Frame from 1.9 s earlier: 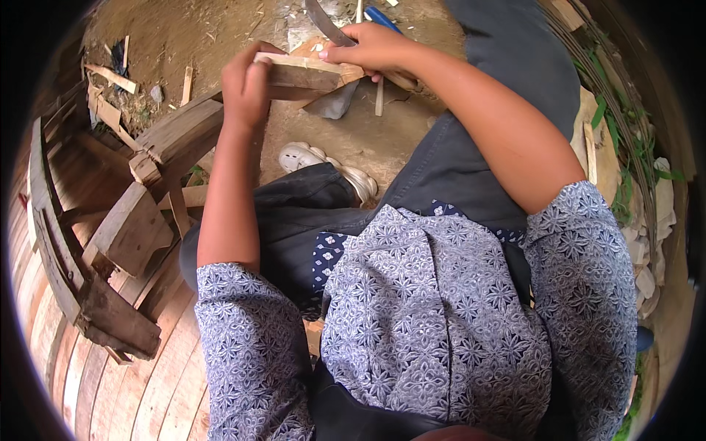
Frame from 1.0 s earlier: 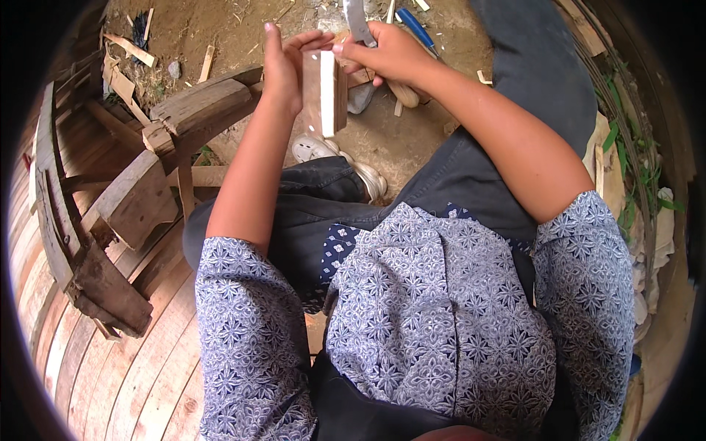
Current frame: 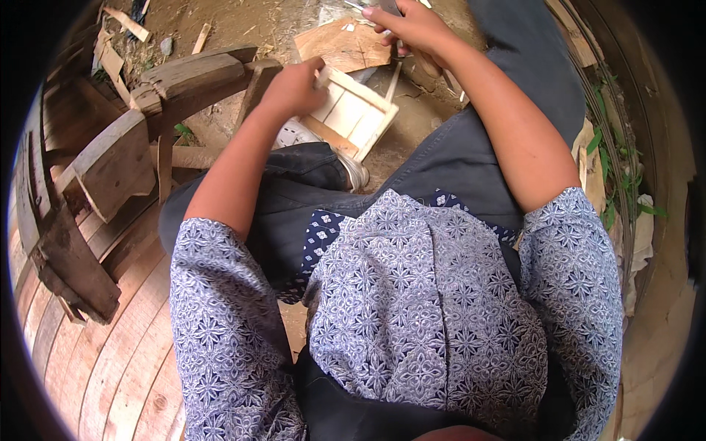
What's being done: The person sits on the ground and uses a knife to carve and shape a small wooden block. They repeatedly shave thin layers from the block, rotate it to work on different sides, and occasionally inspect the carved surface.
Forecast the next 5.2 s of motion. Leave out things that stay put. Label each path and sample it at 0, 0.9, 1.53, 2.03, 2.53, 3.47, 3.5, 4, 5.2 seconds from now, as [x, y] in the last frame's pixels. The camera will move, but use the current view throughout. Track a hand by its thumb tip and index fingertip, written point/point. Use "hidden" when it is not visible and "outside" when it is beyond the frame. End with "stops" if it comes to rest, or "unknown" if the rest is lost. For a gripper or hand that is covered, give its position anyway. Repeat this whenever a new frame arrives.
small wooden block: [347, 115] [324, 43] [334, 56] [330, 53] [314, 38] [308, 38] [309, 39] [316, 38] [315, 40]
curved knife with wooden handle: [395, 15] [362, 15] [379, 50] [363, 43] [378, 45] [369, 52] [369, 47] [362, 43] [376, 56]
left hand: [325, 90]/[320, 72] [338, 52]/[306, 41] [343, 64]/[315, 59] [338, 61]/[311, 58] [326, 43]/[300, 41] [321, 37]/[291, 41] [320, 37]/[290, 40] [330, 39]/[299, 41] [325, 41]/[297, 40]
right hand: [366, 17]/[377, 24] [339, 19]/[351, 22] [386, 59]/[384, 55] [378, 62]/[375, 56] [374, 48]/[359, 28] [367, 54]/[374, 53] [363, 50]/[371, 50] [359, 51]/[369, 50] [373, 61]/[382, 59]

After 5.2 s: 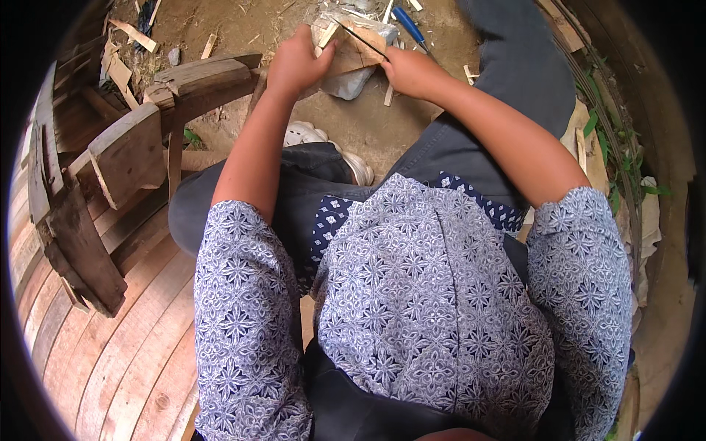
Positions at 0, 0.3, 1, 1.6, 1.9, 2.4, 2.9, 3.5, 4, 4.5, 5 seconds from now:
small wooden block: [324, 43] [325, 39] [336, 39] [344, 37] [343, 29] [344, 27] [332, 54] [362, 55] [353, 58] [329, 57] [315, 51]
curved knife with wooden handle: [384, 57] [365, 42] [375, 40] [397, 34] [384, 9] [367, 6] outside [387, 21] [365, 37] [379, 22] [367, 43]
left hand: [333, 43]/[307, 43] [337, 42]/[308, 43] [345, 44]/[318, 40] [352, 39]/[327, 36] [342, 29]/[325, 32] [333, 22]/[327, 30] [324, 20]/[330, 34] [333, 19]/[340, 34] [331, 21]/[338, 32] [280, 21]/[314, 33] [272, 17]/[302, 37]
right hand: [381, 63]/[390, 61] [361, 49]/[372, 49] [370, 48]/[381, 46] [392, 47]/[403, 44] [368, 13]/[379, 30] [349, 12]/[358, 21] outside/[388, 2] [382, 27]/[379, 6] [364, 41]/[358, 30] [370, 27]/[374, 22] [357, 51]/[360, 40]

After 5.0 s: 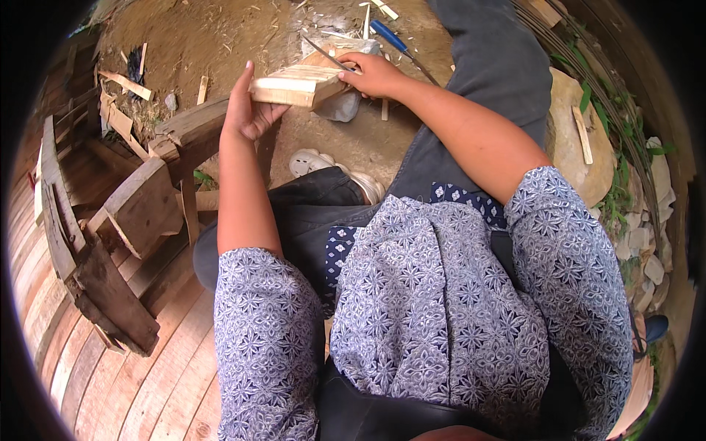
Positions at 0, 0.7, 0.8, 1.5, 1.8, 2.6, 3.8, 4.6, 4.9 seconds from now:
small wooden block: [298, 86] [313, 90] [318, 92] [326, 96] [332, 97] [336, 94] [333, 93] [332, 101] [328, 96]
curved knife with wooden handle: [345, 68] [348, 79] [352, 82] [373, 87] [372, 85] [379, 86] [361, 81] [370, 84] [363, 80]
left hand: [249, 63]/[283, 75] [311, 116]/[301, 76] [312, 121]/[317, 90] [318, 123]/[332, 97] [325, 115]/[337, 89] [326, 112]/[341, 85] [324, 111]/[333, 85] [325, 117]/[332, 96] [322, 123]/[328, 99]
right hand: [337, 79]/[338, 66] [350, 89]/[345, 75] [352, 90]/[348, 76] [383, 100]/[391, 96] [392, 101]/[394, 97] [402, 105]/[400, 102] [387, 100]/[386, 100] [394, 101]/[392, 96] [384, 91]/[383, 89]

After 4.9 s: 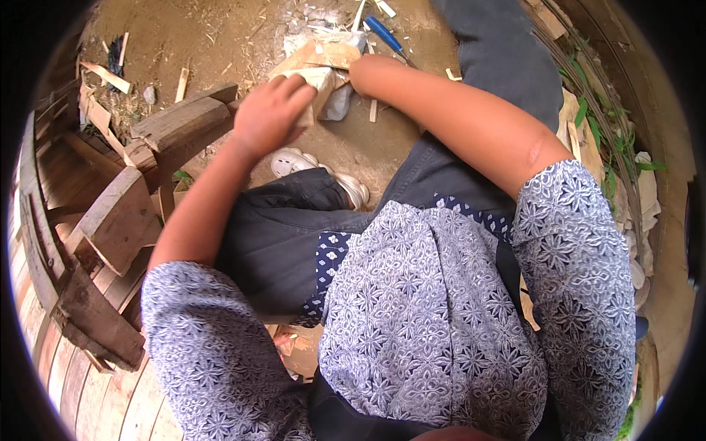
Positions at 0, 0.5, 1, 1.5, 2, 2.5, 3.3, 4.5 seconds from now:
small wooden block: [309, 90] [281, 94] [280, 89] [280, 99] [285, 100] [287, 99] [286, 98] [291, 95]
curved knife with wooden handle: [345, 71] [353, 44] [349, 79] [359, 98] [358, 99] [367, 102] [349, 92] [360, 93]
left hand: [302, 118]/[308, 94] [247, 115]/[246, 91] [287, 106]/[285, 72] [302, 115]/[309, 91] [307, 115]/[313, 96] [307, 114]/[317, 95] [302, 113]/[310, 93] [312, 107]/[318, 90]
right hand: [367, 83]/[366, 80] [351, 55]/[359, 61] [357, 90]/[373, 99] [376, 113]/[381, 118] [378, 117]/[378, 113] [378, 112]/[381, 111] [354, 102]/[368, 111] [372, 104]/[374, 101]

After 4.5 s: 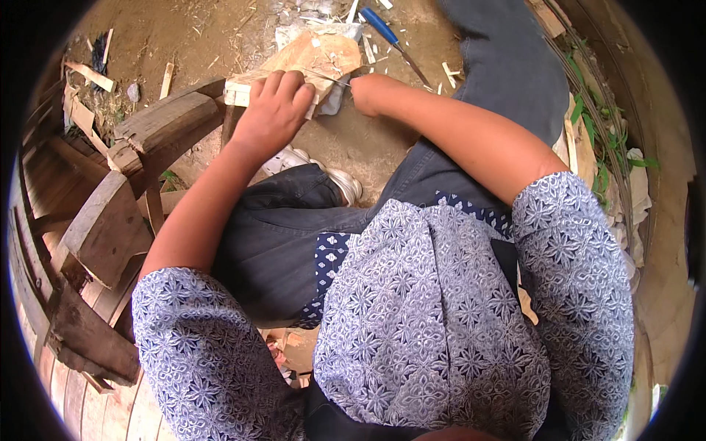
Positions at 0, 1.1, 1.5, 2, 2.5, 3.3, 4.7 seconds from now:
small wooden block: [278, 90] [274, 92] [274, 93] [276, 95] [277, 95] [277, 94] [264, 78]
curved knife with wooden handle: [349, 86] [348, 87] [349, 79] [356, 88] [348, 88] [351, 87] [326, 67]
left hand: [300, 102]/[306, 85] [300, 106]/[305, 91] [291, 110]/[300, 89] [300, 108]/[304, 91] [299, 111]/[309, 89] [303, 109]/[309, 90] [289, 90]/[295, 68]
right hand: [361, 98]/[363, 94] [357, 100]/[362, 98] [355, 90]/[371, 94] [365, 96]/[374, 99] [368, 100]/[368, 98] [378, 100]/[373, 98] [348, 87]/[349, 83]

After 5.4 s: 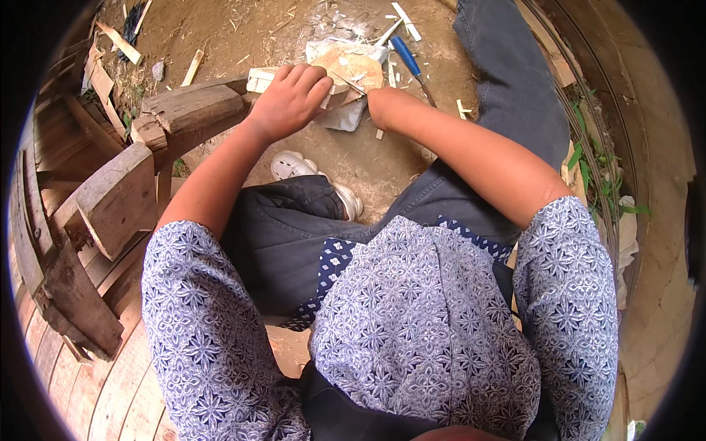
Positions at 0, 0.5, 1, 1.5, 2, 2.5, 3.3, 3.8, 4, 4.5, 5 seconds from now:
small wooden block: [300, 86] [294, 89] [296, 86] [298, 85] [297, 86] [296, 86] [295, 85] [295, 86] [295, 86] [294, 92] [283, 62]
curved knife with wooden handle: [364, 93] [372, 85] [360, 99] [357, 96] [357, 96] [364, 102] [356, 98] [359, 97] [357, 99] [364, 94] [357, 42]
left hand: [317, 105]/[328, 80] [305, 108]/[318, 87] [308, 109]/[322, 91] [311, 109]/[328, 90] [312, 110]/[328, 91] [314, 110]/[327, 92] [308, 110]/[322, 92] [315, 108]/[326, 91] [315, 108]/[326, 92] [307, 123]/[319, 104] [288, 104]/[296, 85]
right hand: [381, 115]/[378, 110] [377, 98]/[380, 89] [374, 114]/[376, 113] [378, 118]/[373, 113] [381, 113]/[377, 110] [383, 112]/[379, 111] [378, 113]/[372, 110] [381, 113]/[377, 111] [382, 113]/[377, 112] [364, 102]/[373, 106] [332, 48]/[337, 48]

